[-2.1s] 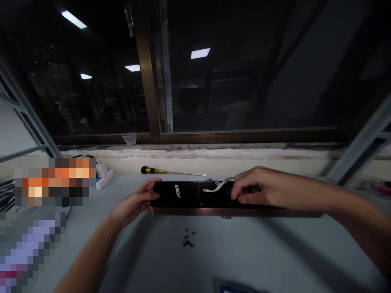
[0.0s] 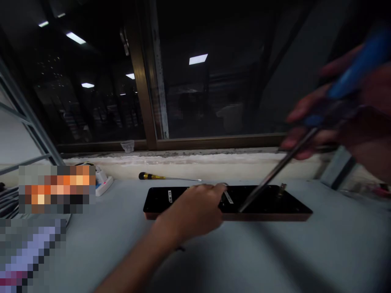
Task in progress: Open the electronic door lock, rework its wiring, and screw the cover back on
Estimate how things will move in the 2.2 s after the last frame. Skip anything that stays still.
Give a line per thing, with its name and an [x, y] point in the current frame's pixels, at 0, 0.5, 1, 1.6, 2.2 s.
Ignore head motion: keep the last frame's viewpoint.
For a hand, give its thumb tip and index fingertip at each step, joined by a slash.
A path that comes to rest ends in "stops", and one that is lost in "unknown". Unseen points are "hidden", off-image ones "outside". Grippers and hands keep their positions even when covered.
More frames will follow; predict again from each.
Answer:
blue-handled screwdriver: hidden [260, 147] [249, 154] [248, 162] [252, 162]
left hand: [214, 209]/[227, 198] [209, 204]/[219, 213] stops

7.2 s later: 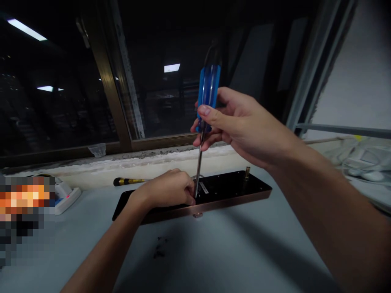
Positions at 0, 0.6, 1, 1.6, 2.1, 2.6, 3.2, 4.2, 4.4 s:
blue-handled screwdriver: [203, 133] [200, 133] [201, 137] [190, 135] [189, 135] [217, 104] [291, 60] [232, 120] [213, 133]
left hand: [193, 204]/[192, 206] [199, 195]/[200, 196] [203, 196]/[200, 198] [204, 188]/[203, 181] [198, 188]/[204, 180] [176, 186]/[180, 184] [159, 244]/[168, 249] [134, 215]/[134, 202] [135, 214]/[134, 206]
right hand: [196, 109]/[199, 112] [191, 118]/[198, 112] [202, 123]/[189, 113] [188, 148]/[187, 137] [185, 159]/[194, 164] [196, 131]/[201, 139] [234, 95]/[241, 99] [191, 152]/[191, 155] [177, 167]/[179, 167]

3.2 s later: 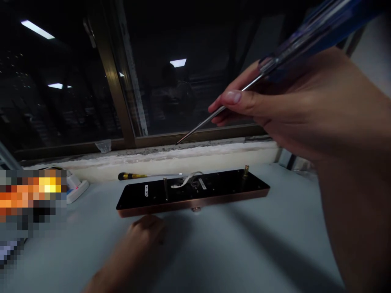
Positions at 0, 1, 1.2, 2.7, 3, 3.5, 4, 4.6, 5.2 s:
blue-handled screwdriver: [269, 68] [214, 122] [199, 133] [201, 140] [236, 111] [214, 127] [196, 130] [202, 129] [199, 131]
small black screw: hidden [138, 197] [137, 201] [151, 201] [196, 195] stops
left hand: [157, 233]/[166, 237] [135, 206]/[135, 194] [136, 204]/[135, 197] [146, 205]/[148, 197] [146, 214]/[153, 209] [135, 210]/[141, 213] [149, 218]/[157, 223] [150, 236]/[164, 239] [148, 233]/[159, 239]
right hand: [221, 98]/[227, 102] [177, 149]/[179, 152] [166, 161]/[169, 162] [173, 173]/[171, 169] [211, 140]/[214, 138] [200, 149]/[205, 145] [182, 146]/[194, 141] [190, 157]/[202, 154] [190, 159]/[197, 158]

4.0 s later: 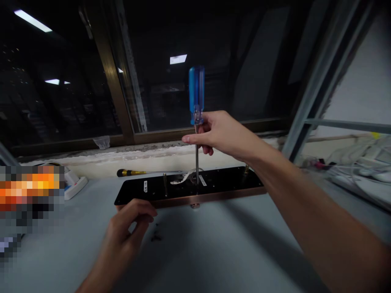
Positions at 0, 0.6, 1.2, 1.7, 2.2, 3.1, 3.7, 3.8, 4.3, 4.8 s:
blue-handled screwdriver: [197, 124] [203, 123] [200, 125] [207, 122] [254, 84] [319, 58] [314, 54] [315, 45] [220, 115] [218, 120]
small black screw: hidden hidden hidden hidden [175, 125] [180, 108] [183, 124] [196, 132] hidden hidden
left hand: [148, 214]/[155, 219] [149, 231]/[162, 235] [147, 228]/[158, 234] [150, 230]/[163, 234] [173, 128]/[170, 124] [175, 114]/[172, 109] [181, 129]/[179, 125] [194, 139]/[194, 134] [199, 170]/[210, 172] [198, 171]/[210, 174]
right hand: [182, 141]/[194, 135] [190, 152]/[202, 149] [190, 154]/[197, 153] [186, 153]/[193, 155] [215, 96]/[217, 122] [281, 34]/[255, 73] [252, 50]/[234, 90] [244, 58]/[235, 94] [199, 127]/[205, 140] [197, 131]/[203, 143]

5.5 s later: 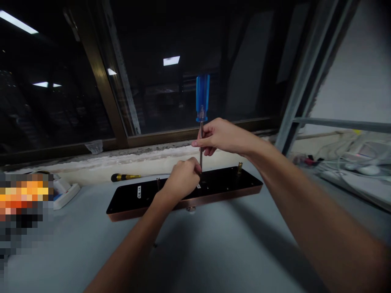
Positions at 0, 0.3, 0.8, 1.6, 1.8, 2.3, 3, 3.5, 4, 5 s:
blue-handled screwdriver: [202, 124] [196, 124] [200, 125] [206, 123] [202, 123] [206, 124] [212, 113] [279, 61] [287, 55] [293, 44]
small black screw: hidden hidden hidden hidden hidden hidden hidden [181, 126] [171, 101] [172, 133]
left hand: [191, 173]/[200, 173] [199, 171]/[200, 165] [203, 171]/[202, 172] [188, 154]/[195, 153] [187, 155]/[195, 156] [143, 239]/[153, 243] [143, 238]/[148, 247] [181, 126]/[175, 125] [172, 108]/[174, 103] [169, 134]/[168, 132]
right hand: [190, 147]/[199, 146] [186, 148]/[192, 149] [192, 151]/[201, 149] [190, 138]/[205, 148] [186, 133]/[206, 147] [196, 147]/[197, 147] [196, 137]/[201, 137] [248, 56]/[239, 74] [260, 47]/[250, 62] [244, 62]/[239, 72]

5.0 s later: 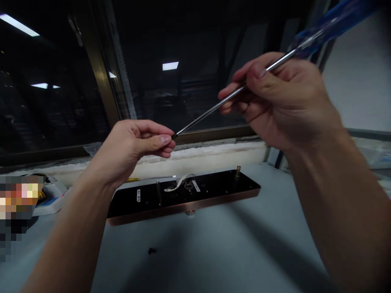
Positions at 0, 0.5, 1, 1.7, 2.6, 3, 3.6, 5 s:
blue-handled screwdriver: [290, 55] [298, 51] [243, 88] [207, 129] [195, 133] [211, 105] [241, 84] [248, 81]
small black screw: [174, 136] [169, 138] [208, 170] hidden hidden hidden [196, 159] [151, 128]
left hand: [171, 136]/[170, 135] [167, 141]/[167, 139] [208, 174]/[213, 164] [207, 189]/[211, 183] [203, 188]/[212, 189] [223, 187]/[223, 173] [196, 154]/[197, 154] [150, 127]/[152, 129]
right hand: [244, 70]/[241, 79] [235, 79]/[235, 84] [214, 118]/[217, 124] [197, 156]/[203, 158] [185, 140]/[201, 149] [200, 105]/[208, 121] [226, 88]/[222, 109] [210, 88]/[203, 101]

